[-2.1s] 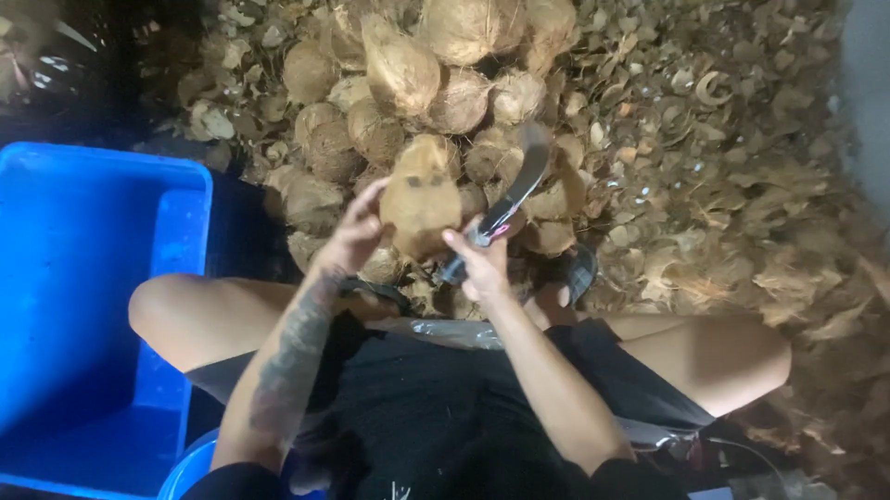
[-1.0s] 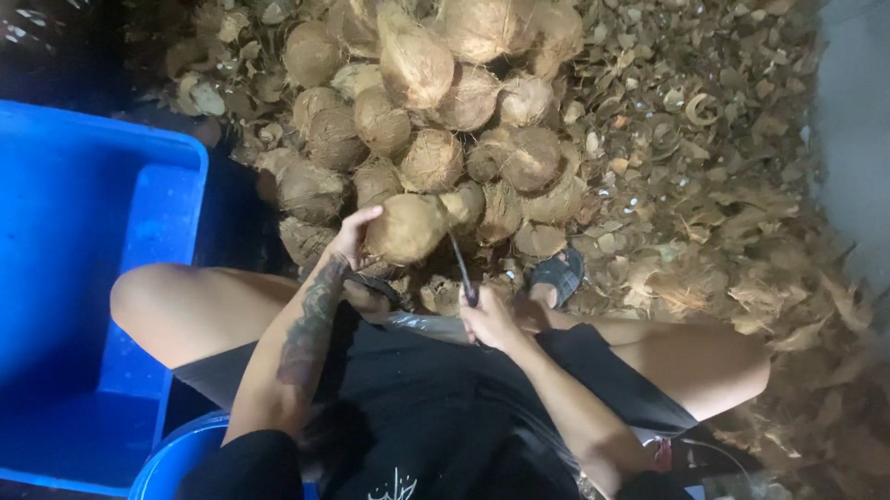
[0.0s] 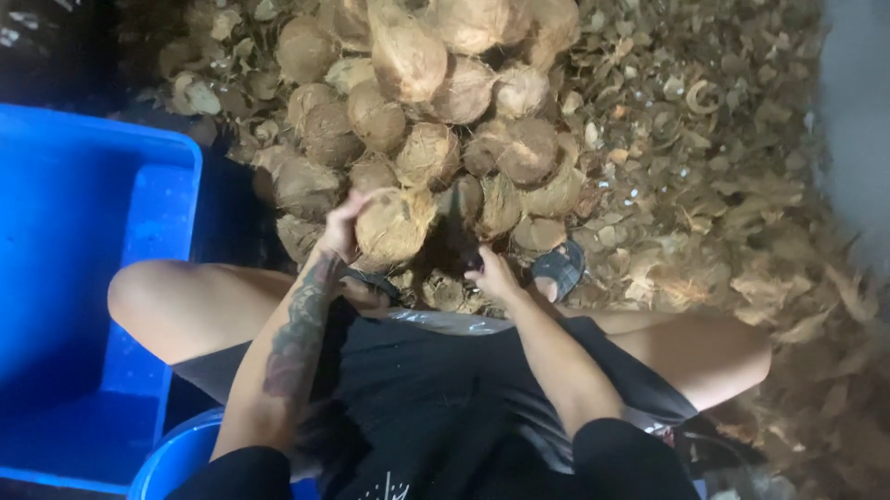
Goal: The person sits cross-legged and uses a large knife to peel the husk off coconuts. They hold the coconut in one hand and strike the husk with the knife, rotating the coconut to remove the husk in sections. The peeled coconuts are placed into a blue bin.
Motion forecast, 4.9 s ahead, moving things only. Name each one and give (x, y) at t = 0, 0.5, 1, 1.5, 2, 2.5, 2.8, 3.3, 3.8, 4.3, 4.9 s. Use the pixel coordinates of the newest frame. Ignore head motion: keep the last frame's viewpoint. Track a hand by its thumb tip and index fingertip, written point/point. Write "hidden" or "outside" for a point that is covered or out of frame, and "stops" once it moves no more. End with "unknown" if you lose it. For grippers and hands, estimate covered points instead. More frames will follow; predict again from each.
brown coconut: (391, 228) (410, 233) (427, 246) (433, 235) (419, 235) (428, 236) (399, 227) (376, 222) (376, 207) (381, 195) (400, 216)
large curved knife: (463, 236) hidden hidden hidden hidden (503, 260) (503, 260) (503, 260) (447, 261) (470, 267) (555, 276)
fibrous piece of coconut husk: hidden hidden hidden hidden (684, 179) (584, 185) (657, 225) hidden hidden hidden hidden
left hand: (360, 185)/(380, 183) (396, 201)/(410, 202) (424, 211)/(438, 211) (399, 206)/(438, 185) (398, 223)/(418, 215) (416, 209)/(431, 219) (379, 205)/(395, 204) (343, 197)/(360, 197) (339, 182)/(371, 178) (327, 172)/(380, 170) (368, 191)/(396, 192)
right hand: (467, 273)/(477, 258) (458, 236)/(460, 240) (528, 178)/(492, 221) (546, 154)/(501, 210) (814, 186)/(722, 216) (583, 185)/(594, 183) (664, 230)/(664, 229) (563, 215)/(562, 217) (468, 290)/(464, 257) (501, 294)/(507, 288) (476, 345)/(481, 346)

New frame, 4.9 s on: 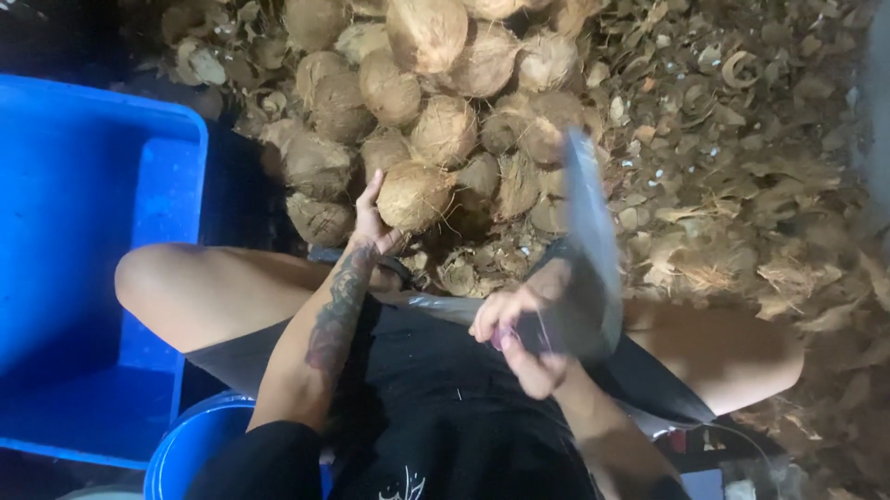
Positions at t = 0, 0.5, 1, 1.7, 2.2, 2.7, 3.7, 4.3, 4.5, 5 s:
brown coconut: (413, 196) (410, 198) (412, 202) (405, 198) (405, 200) (412, 212) (415, 214) (406, 208) (413, 215) (409, 200)
large curved knife: (587, 264) (523, 260) (535, 261) (468, 238) (522, 273) (525, 291) (552, 281) (456, 249) (467, 265) (489, 252)
left hand: (380, 170)/(409, 170) (381, 171)/(404, 173) (381, 171)/(406, 175) (378, 172)/(404, 173) (381, 172)/(405, 173) (395, 185)/(414, 185) (399, 188)/(417, 188) (398, 181)/(414, 185) (404, 186)/(417, 193) (379, 170)/(410, 171)
right hand: (494, 332)/(498, 333) (479, 317)/(481, 326) (477, 311)/(481, 322) (482, 288)/(481, 289) (470, 304)/(475, 314) (473, 305)/(478, 319) (477, 319)/(484, 329) (462, 297)/(469, 301) (463, 310)/(469, 317) (481, 297)/(484, 298)

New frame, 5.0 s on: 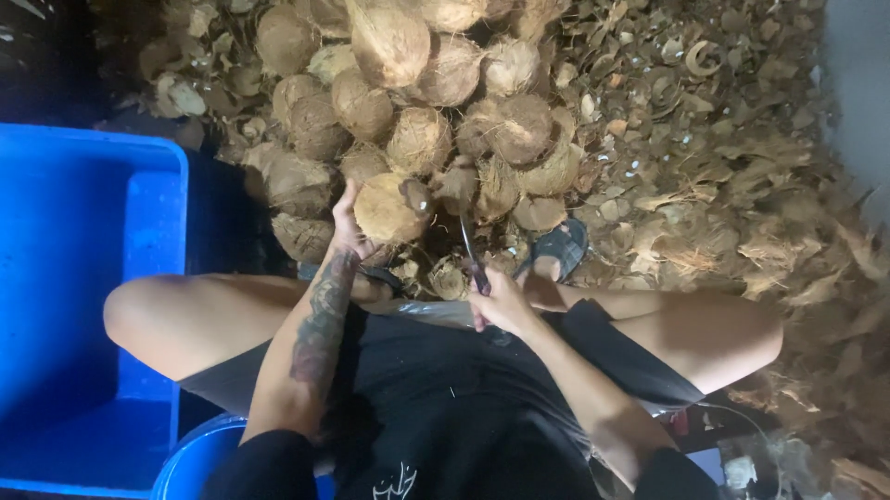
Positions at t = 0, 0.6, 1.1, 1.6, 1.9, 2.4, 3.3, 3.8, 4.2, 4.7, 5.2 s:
large curved knife: (470, 250) (475, 264) (463, 283) (440, 253) (523, 240) (476, 245) (450, 282) (485, 269) (438, 254) (434, 251) (536, 332)
left hand: (361, 180)/(392, 179) (348, 169)/(386, 175) (365, 185)/(391, 183) (368, 182)/(398, 188) (374, 188)/(402, 193) (368, 189)/(398, 192) (381, 193)/(401, 153) (367, 187)/(388, 185) stops
right hand: (470, 297)/(472, 298) (474, 301)/(475, 306) (460, 305)/(460, 309) (456, 306)/(464, 309) (469, 316)/(476, 324) (463, 327)/(467, 337) (448, 341)/(456, 349) (480, 379)/(485, 391) (452, 323)/(460, 329) (453, 316)/(463, 324) (442, 311)/(441, 282)

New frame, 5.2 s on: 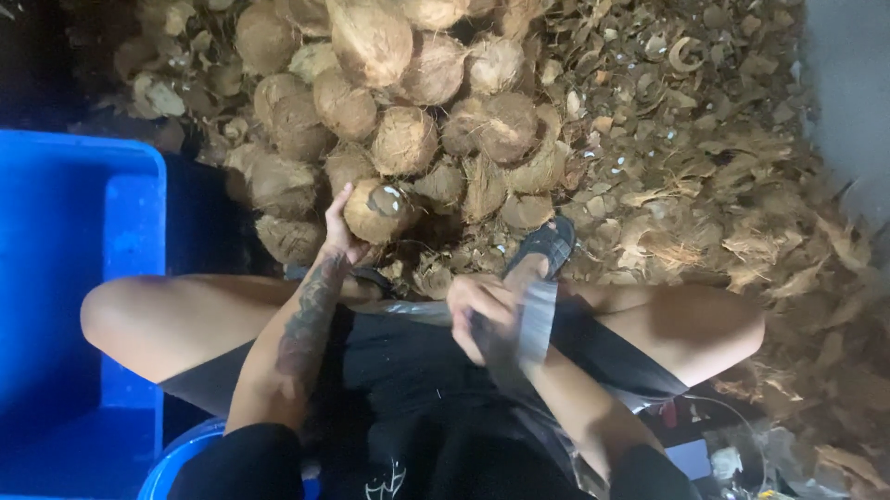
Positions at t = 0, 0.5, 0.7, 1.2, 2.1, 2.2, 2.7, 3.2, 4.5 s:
large curved knife: (526, 331) (543, 296) (431, 263) (416, 260) (428, 253) (428, 262) (447, 266) (423, 248) (456, 279)
left hand: (350, 182)/(378, 185) (350, 182)/(379, 186) (349, 186)/(377, 186) (338, 168)/(372, 164) (351, 188)/(359, 178) (348, 188)/(364, 179) (336, 189)/(355, 174) (348, 187)/(363, 178) (338, 181)/(373, 178)
right hand: (432, 313)/(430, 284) (451, 315)/(455, 319) (441, 310)/(447, 317) (430, 321)/(437, 323) (436, 308)/(444, 320) (437, 315)/(445, 326) (436, 302)/(444, 315) (439, 313)/(446, 316) (447, 301)/(452, 308)

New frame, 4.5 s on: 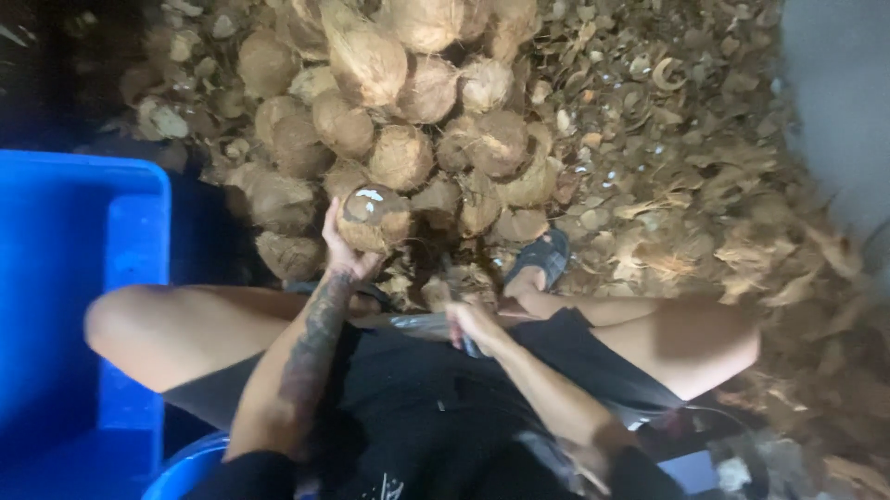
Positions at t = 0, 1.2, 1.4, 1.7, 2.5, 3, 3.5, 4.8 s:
large curved knife: (455, 292) (433, 269) (446, 273) (418, 265) (428, 270) (457, 306) (556, 352) (472, 340)
left hand: (339, 198)/(372, 195) (352, 203)/(378, 201) (348, 201)/(375, 198) (344, 201)/(374, 200) (342, 200)/(374, 199) (352, 201)/(378, 205) (349, 200)/(379, 201) (357, 210)/(377, 206)
right hand: (447, 314)/(452, 320) (439, 320)/(450, 336) (446, 327)/(452, 333) (437, 319)/(443, 318) (433, 319)/(449, 326) (433, 325)/(440, 320) (452, 320)/(457, 322) (429, 328)/(440, 337)

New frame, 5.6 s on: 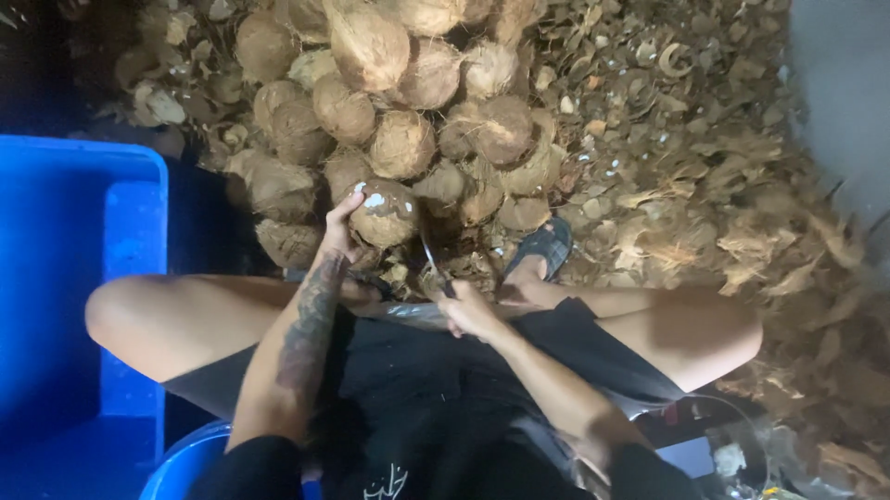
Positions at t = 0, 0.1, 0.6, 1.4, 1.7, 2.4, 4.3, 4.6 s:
large curved knife: (431, 258) (441, 246) (431, 268) (432, 279) (475, 359) (422, 265) (428, 265) (467, 234)
right hand: (437, 303)/(440, 308) (446, 302)/(448, 302) (442, 318)/(449, 313) (432, 329)/(442, 347) (434, 324)/(443, 327) (434, 306)/(436, 284) (433, 303)/(436, 304) (451, 294)/(451, 292)

